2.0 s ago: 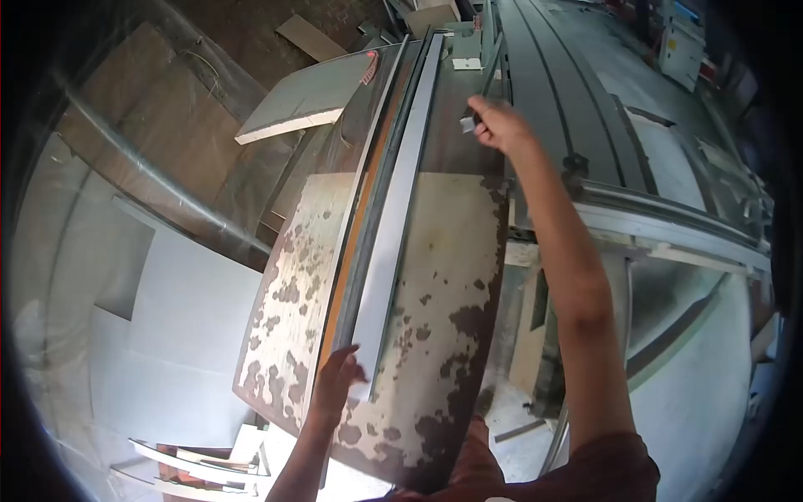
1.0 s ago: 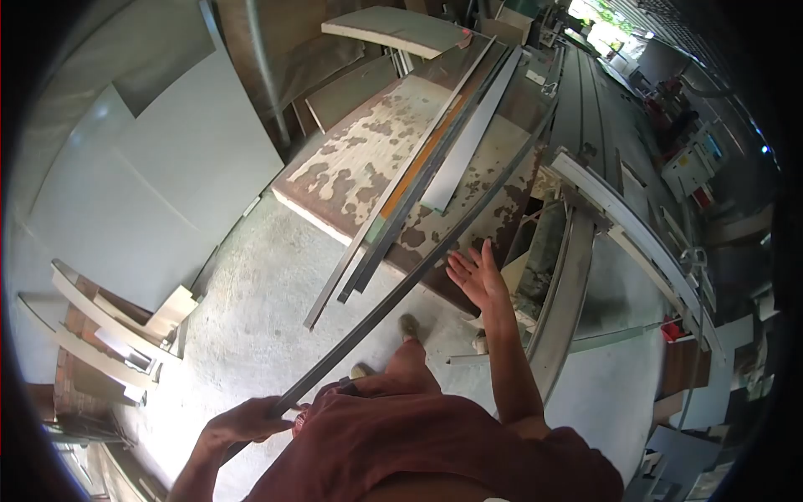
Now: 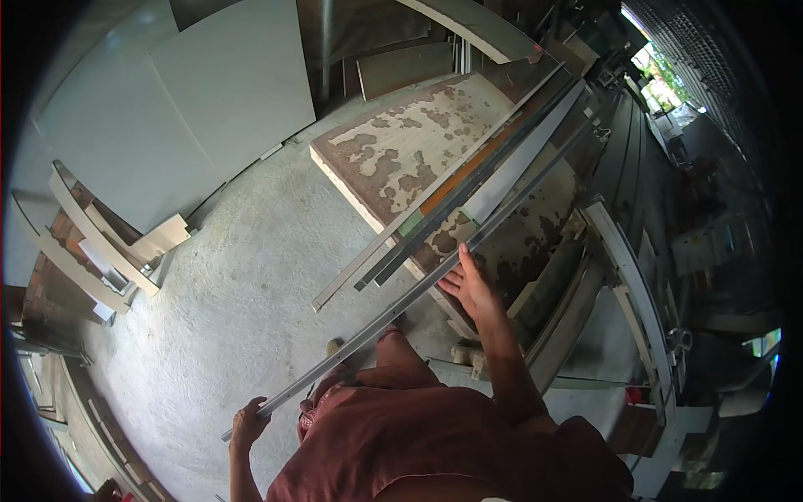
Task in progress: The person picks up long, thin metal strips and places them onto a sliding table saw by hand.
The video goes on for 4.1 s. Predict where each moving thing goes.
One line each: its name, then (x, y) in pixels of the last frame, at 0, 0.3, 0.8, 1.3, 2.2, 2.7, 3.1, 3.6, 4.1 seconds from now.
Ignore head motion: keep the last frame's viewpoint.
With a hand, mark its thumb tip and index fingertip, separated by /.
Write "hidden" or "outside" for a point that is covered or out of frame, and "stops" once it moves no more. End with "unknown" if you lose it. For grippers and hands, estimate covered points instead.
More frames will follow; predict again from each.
long dark grey metal strip: (433, 277) (451, 234) (449, 234) (460, 193) (475, 190) stops
long metal strip with pale and dark faces: (442, 182) (442, 182) (442, 182) (442, 182) (438, 216) (538, 262) (467, 391) (397, 408) (405, 409)
left hand: (268, 416)/(263, 400) (312, 381)/(305, 369) (378, 322)/(354, 306) (428, 241)/(413, 213) (358, 318)/(348, 281) (428, 356)/(427, 331) (457, 362)/(450, 363) (418, 424)/(416, 428) (403, 472)/(397, 471)
right hand: (468, 245)/(449, 252) (501, 172)/(490, 181) (510, 158)/(509, 169) (494, 222)/(486, 218) (396, 322)/(384, 307) (465, 426)/(444, 414) outside outside outside

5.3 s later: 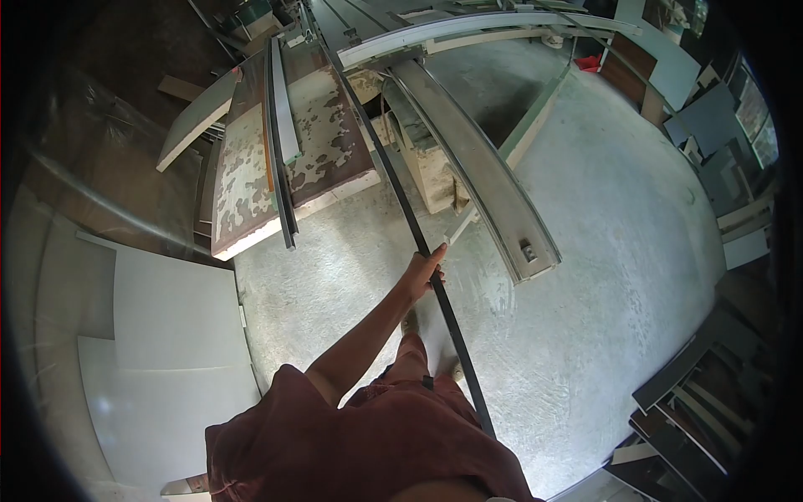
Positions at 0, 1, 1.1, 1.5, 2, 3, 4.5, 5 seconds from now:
long metal strip with pale and dark faces: (422, 245) (377, 249) (372, 247) (357, 227) (345, 212) (363, 186) (363, 167) (361, 164)
left hand: (446, 247)/(439, 258) (390, 257)/(388, 262) (386, 255)/(385, 259) (375, 236)/(375, 240) (364, 216)/(364, 227) (369, 155)/(360, 172) (361, 142)/(352, 127) (363, 142)/(352, 127)

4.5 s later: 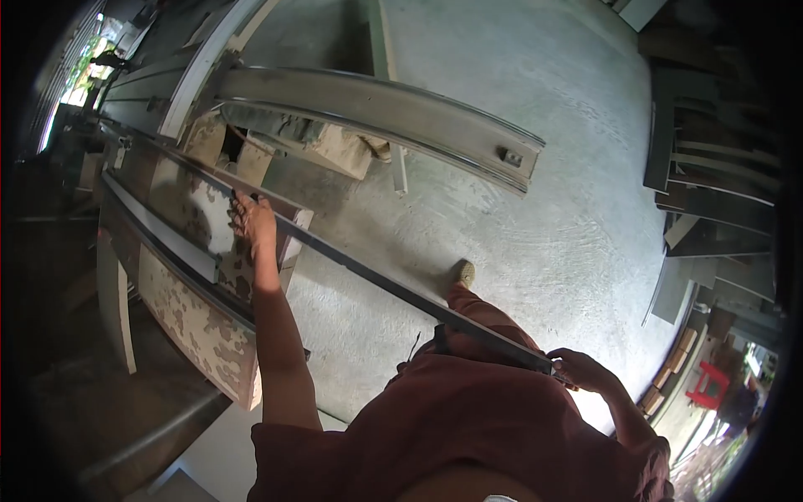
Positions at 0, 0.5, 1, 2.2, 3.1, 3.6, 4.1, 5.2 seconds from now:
long metal strip with pale and dark faces: (295, 231) (288, 229) (283, 223) (275, 218) (249, 203) (239, 199) (229, 192) (208, 178)
left hand: (260, 198)/(236, 192) (261, 196)/(237, 191) (263, 193)/(239, 188) (262, 185)/(233, 183) (242, 178)/(219, 175) (235, 178)/(212, 174) (228, 174)/(207, 171) (214, 166)/(197, 164)
right hand: (551, 363)/(548, 363) (553, 360)/(547, 356) (557, 353)/(550, 348) (544, 351)/(540, 350) (506, 344)/(502, 346) (488, 333)/(484, 334) (470, 322)/(469, 323) (418, 291)/(429, 300)

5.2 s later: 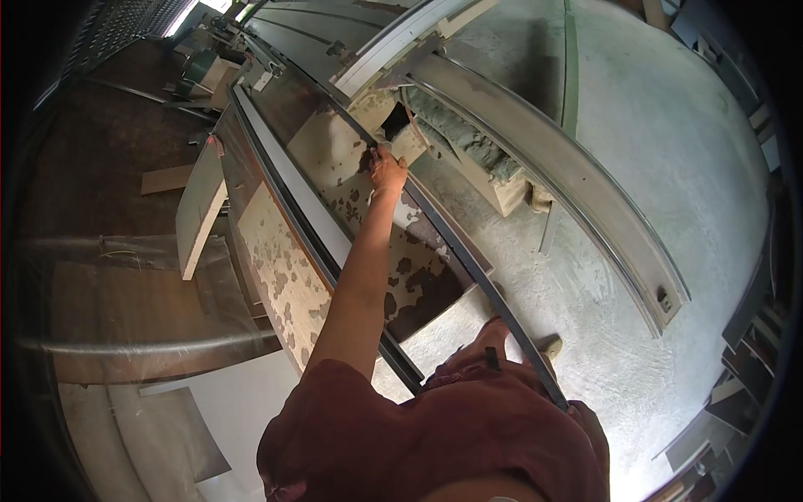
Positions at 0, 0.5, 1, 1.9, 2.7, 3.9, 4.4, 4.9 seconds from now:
long metal strip with pale and dark faces: (409, 186) (400, 172) (396, 170) (391, 164) (384, 157) (398, 173) (399, 182) (403, 186)
left hand: (402, 160)/(380, 147) (394, 151)/(370, 137) (392, 150)/(369, 136) (389, 145)/(369, 133) (381, 137)/(362, 126) (421, 187)/(388, 169) (447, 213)/(416, 193) (447, 216)/(412, 191)
right hand: (571, 406)/(566, 408) (567, 392)/(564, 392) (559, 398)/(561, 391) (554, 394)/(558, 387) (543, 387)/(548, 374) (541, 371)/(547, 360) (547, 369)/(549, 360) (551, 381)/(558, 360)

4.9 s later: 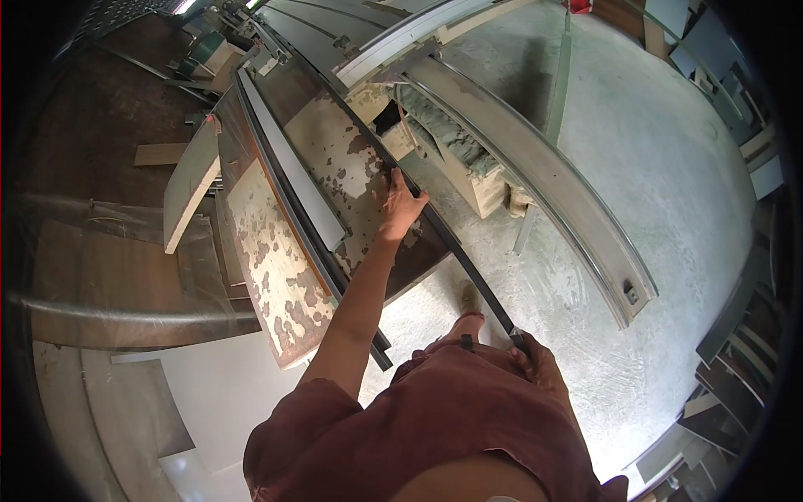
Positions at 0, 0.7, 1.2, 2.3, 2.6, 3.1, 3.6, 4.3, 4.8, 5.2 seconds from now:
long metal strip with pale and dark faces: (386, 159) (382, 149) (379, 142) (378, 130) (375, 122) (365, 113) (349, 102) (332, 101) (331, 96) (328, 93)
left hand: (424, 193)/(394, 169) (413, 178)/(385, 155) (408, 169)/(381, 148) (401, 154)/(376, 135) (396, 150)/(372, 131) (391, 140)/(366, 124) (380, 132)/(356, 116) (373, 126)/(350, 112) (368, 121)/(345, 108) (364, 118)/(342, 105)
right hand: (514, 351)/(522, 333) (504, 326)/(510, 313) (497, 312)/(501, 302) (486, 290)/(493, 274) (482, 283)/(489, 265) (473, 270)/(480, 254) (457, 249)/(464, 234) (444, 237)/(451, 221) (434, 226)/(442, 209) (430, 220)/(438, 203)

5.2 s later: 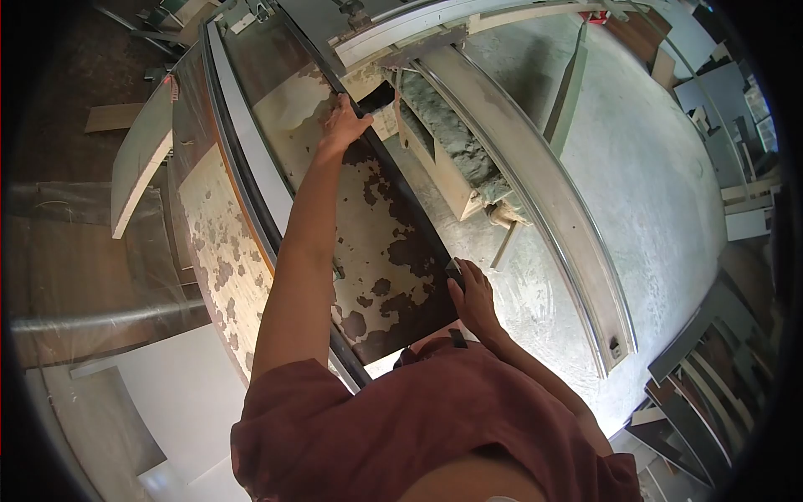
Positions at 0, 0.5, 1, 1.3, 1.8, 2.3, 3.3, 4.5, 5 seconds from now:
long metal strip with pale and dark faces: (344, 95) (344, 96) (338, 92) (340, 88) (343, 85) (348, 213) (315, 343) (324, 294) (314, 327)
left hand: (369, 118)/(339, 94) (366, 114)/(338, 92) (362, 110)/(336, 88) (362, 108)/(336, 87) (392, 121)/(361, 95) (441, 306)/(401, 286) (377, 400)/(340, 403) (457, 289)/(436, 277) (457, 286)/(432, 269)
right hand: (451, 283)/(460, 259) (447, 277)/(456, 254) (441, 269)/(452, 246) (437, 269)/(451, 244) (439, 268)/(455, 245) (437, 275)/(451, 255) (453, 244)/(448, 225) (468, 265)/(463, 250) (460, 208)/(446, 193)

